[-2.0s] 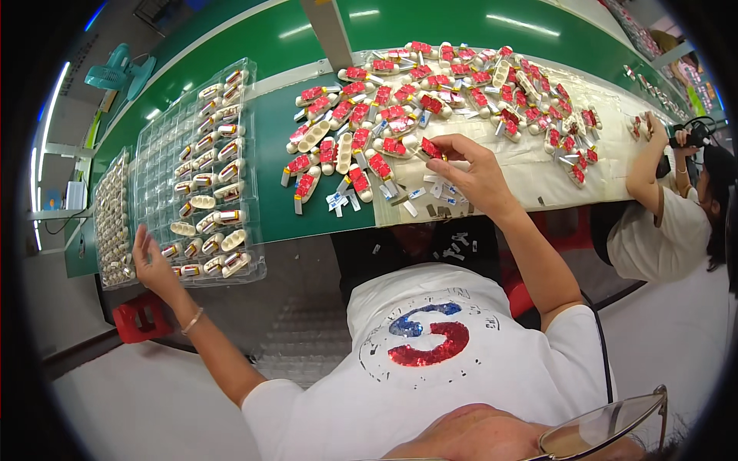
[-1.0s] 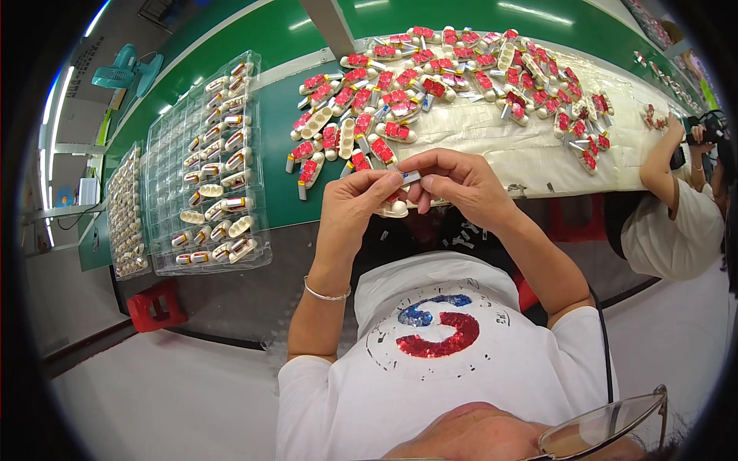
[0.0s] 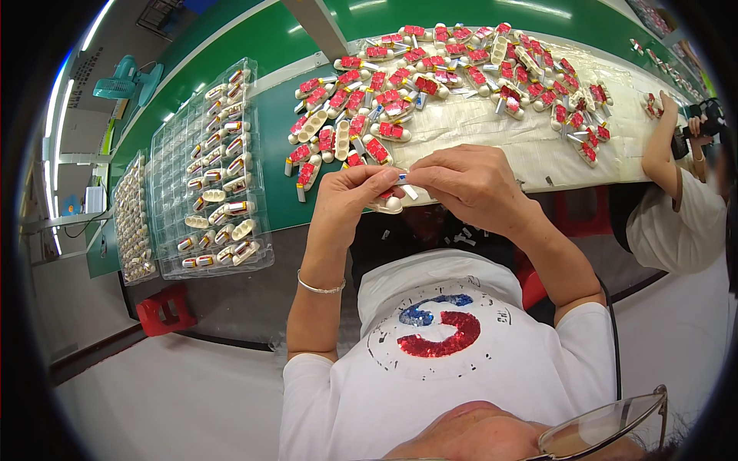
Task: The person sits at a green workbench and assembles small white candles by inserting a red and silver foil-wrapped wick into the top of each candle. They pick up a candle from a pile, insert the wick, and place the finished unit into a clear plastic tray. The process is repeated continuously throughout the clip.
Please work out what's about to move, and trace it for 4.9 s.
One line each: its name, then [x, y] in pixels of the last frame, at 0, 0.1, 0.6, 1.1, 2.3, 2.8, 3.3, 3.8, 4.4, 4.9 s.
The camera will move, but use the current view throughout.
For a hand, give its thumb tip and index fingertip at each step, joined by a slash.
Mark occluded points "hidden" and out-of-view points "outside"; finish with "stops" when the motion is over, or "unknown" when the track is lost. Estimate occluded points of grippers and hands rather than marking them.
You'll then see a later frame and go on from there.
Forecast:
small white candle with red and silver foil: [389, 198] [389, 201] [394, 197] [408, 189] [393, 183] [399, 171] [395, 179] [278, 191] [186, 226] [187, 227]
small white candle with red and silver foil: [391, 131] [391, 131] [391, 131] [391, 131] [391, 131] [391, 131] [391, 131] [391, 131] [425, 117] [382, 170]
left hand: [390, 171]/[396, 171] [392, 173]/[401, 176] [391, 170]/[406, 167] [391, 171]/[408, 161] [406, 195]/[395, 163] [380, 174]/[380, 155] [397, 189]/[393, 169] [285, 199]/[277, 185] [188, 226]/[189, 218] [350, 172]/[334, 133]
right hand: [425, 185]/[418, 175] [424, 186]/[421, 175] [442, 180]/[432, 178] [428, 172]/[418, 157] [418, 192]/[403, 170] [419, 191]/[407, 154] [415, 181]/[402, 159] [420, 137]/[399, 117] [434, 115]/[426, 110] [391, 157]/[383, 146]

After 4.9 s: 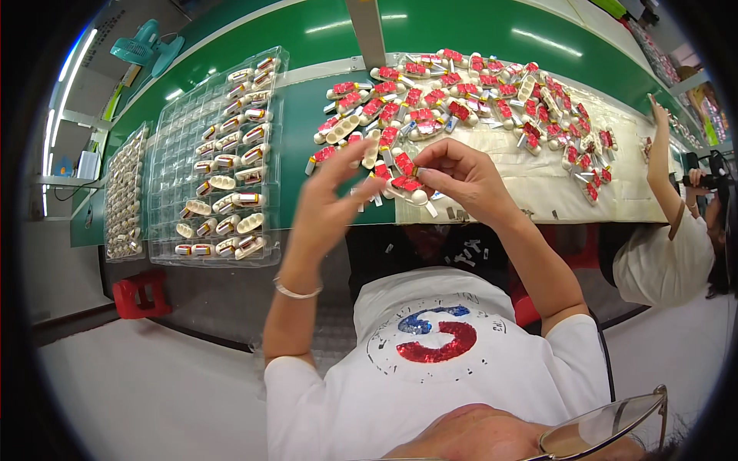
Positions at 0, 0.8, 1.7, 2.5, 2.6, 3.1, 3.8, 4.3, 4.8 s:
small white candle with red and silver foil: [408, 186] [419, 214] [429, 203] [425, 222] [422, 213] [424, 207] [431, 194] [421, 199] [418, 197]
left hand: [382, 183]/[369, 142] [419, 195]/[425, 189] [430, 185]/[432, 185] [434, 201]/[440, 205] [425, 190]/[434, 194] [426, 189]/[432, 186] [435, 213]/[428, 178] [427, 211]/[422, 179] [422, 200]/[418, 180]
right hand: [424, 174]/[416, 163] [450, 193]/[429, 180] [457, 187]/[442, 178] [469, 178]/[459, 176] [473, 190]/[459, 185] [458, 188]/[444, 174] [455, 195]/[451, 172] [443, 208]/[435, 184] [437, 209]/[430, 183]

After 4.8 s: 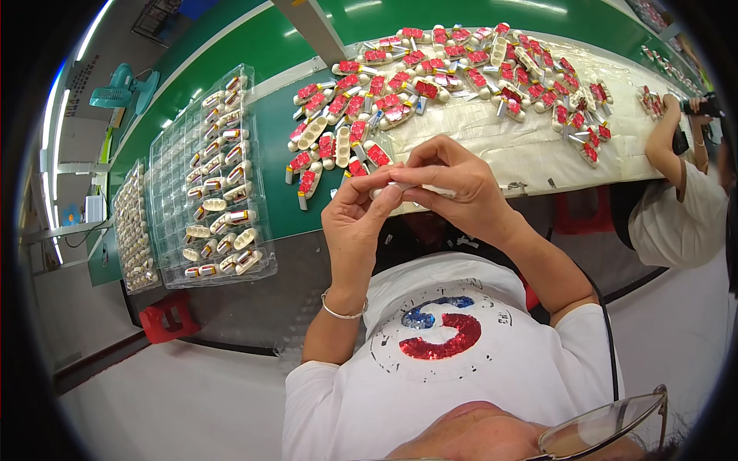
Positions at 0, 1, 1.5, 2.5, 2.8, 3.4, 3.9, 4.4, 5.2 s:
small white candle with red and silver foil: [390, 189] [398, 187] [385, 177] [388, 178] [388, 182] [244, 209] [180, 225] [189, 218] [189, 218]
small white candle with red and silver foil: [394, 115] [394, 115] [394, 115] [394, 115] [394, 115] [394, 115] [419, 118] [405, 107] [409, 181]
left hand: [394, 192]/[389, 172] [396, 206]/[390, 179] [355, 182]/[364, 162] [379, 191]/[375, 170] [387, 195]/[384, 175] [257, 206]/[248, 196] [187, 219]/[183, 215] [176, 219]/[171, 211] [415, 174]/[418, 161]
right hand: [409, 200]/[395, 174] [414, 200]/[411, 182] [395, 199]/[393, 161] [403, 188]/[397, 155] [403, 187]/[395, 162] [415, 129]/[399, 112] [440, 115]/[423, 101] [430, 106]/[418, 91] [433, 162]/[418, 155]

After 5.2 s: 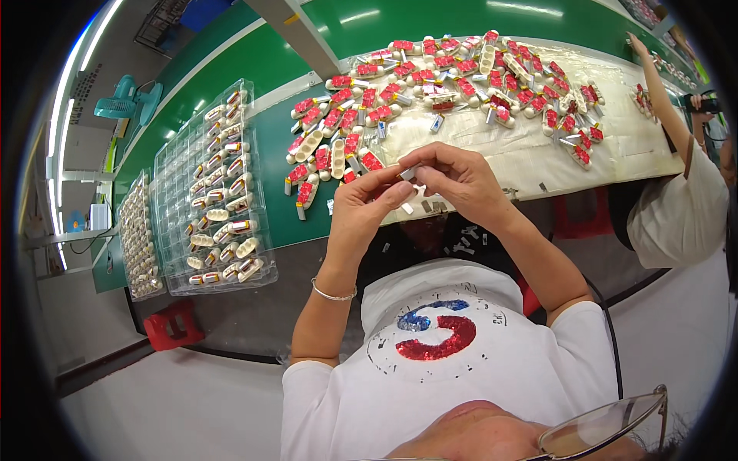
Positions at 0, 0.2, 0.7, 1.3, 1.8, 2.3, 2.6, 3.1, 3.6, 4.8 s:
small white candle with red and silver foil: [399, 190] [396, 200] [394, 201] [384, 198] [391, 209] [397, 199] [405, 183] [387, 182] [383, 191] [387, 183]
left hand: [405, 184]/[407, 171] [390, 184]/[395, 178] [387, 186]/[394, 182] [382, 177]/[389, 179] [394, 188]/[404, 195] [387, 176]/[403, 176] [386, 183]/[398, 166] [392, 197]/[384, 170] [391, 204]/[381, 174] [399, 193]/[393, 169]
right hand: [421, 172]/[407, 166] [419, 178]/[400, 168] [418, 181]/[400, 173] [417, 182]/[413, 177] [416, 175]/[413, 173] [418, 190]/[410, 166] [427, 168]/[418, 147] [408, 190]/[397, 167] [408, 198]/[393, 181] [403, 184]/[394, 165]

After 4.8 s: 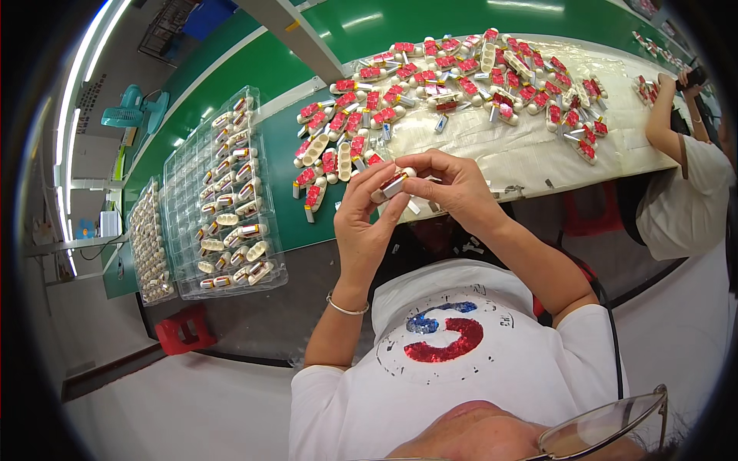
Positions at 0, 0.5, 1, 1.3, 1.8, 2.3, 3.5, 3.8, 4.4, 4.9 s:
small white candle with red and silver foil: [393, 184] [255, 191] [202, 215] stops
small white candle with red and silver foil: [447, 106] [447, 106] [459, 125] [442, 127] [402, 183] [408, 201] [392, 210] [396, 205] [410, 190] [389, 191]
left hand: [405, 194]/[398, 170] [253, 201]/[245, 191] [198, 223]/[199, 212] [193, 215]/[186, 202] [419, 181]/[421, 159] [402, 183]/[410, 182] [399, 188]/[407, 198] [398, 183]/[411, 190] [411, 199]/[405, 173] [401, 199]/[394, 175]
right hand: [408, 184]/[399, 166] [453, 135]/[453, 118] [474, 137]/[472, 126] [449, 128]/[446, 120] [421, 169]/[419, 161] [433, 177]/[412, 170] [419, 184]/[421, 177] [435, 169]/[426, 168] [426, 175]/[411, 155] [416, 193]/[397, 171]

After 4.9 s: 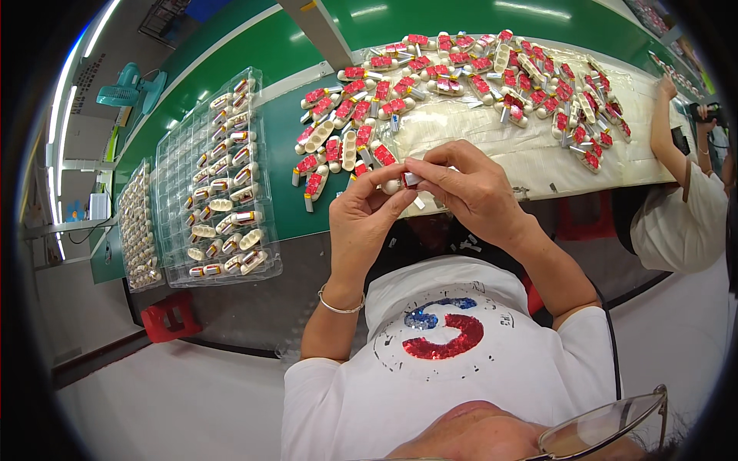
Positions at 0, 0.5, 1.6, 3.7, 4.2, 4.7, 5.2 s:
left hand: [411, 192]/[404, 167] [413, 195]/[404, 169] [399, 191]/[391, 175] [380, 178]/[386, 176] [389, 175]/[384, 164] [397, 187]/[385, 173] [394, 187]/[380, 172]
right hand: [427, 187]/[410, 163] [426, 190]/[412, 168] [412, 181]/[404, 162] [419, 189]/[420, 181] [426, 178]/[426, 172] [419, 176]/[423, 170] [411, 176]/[412, 174]

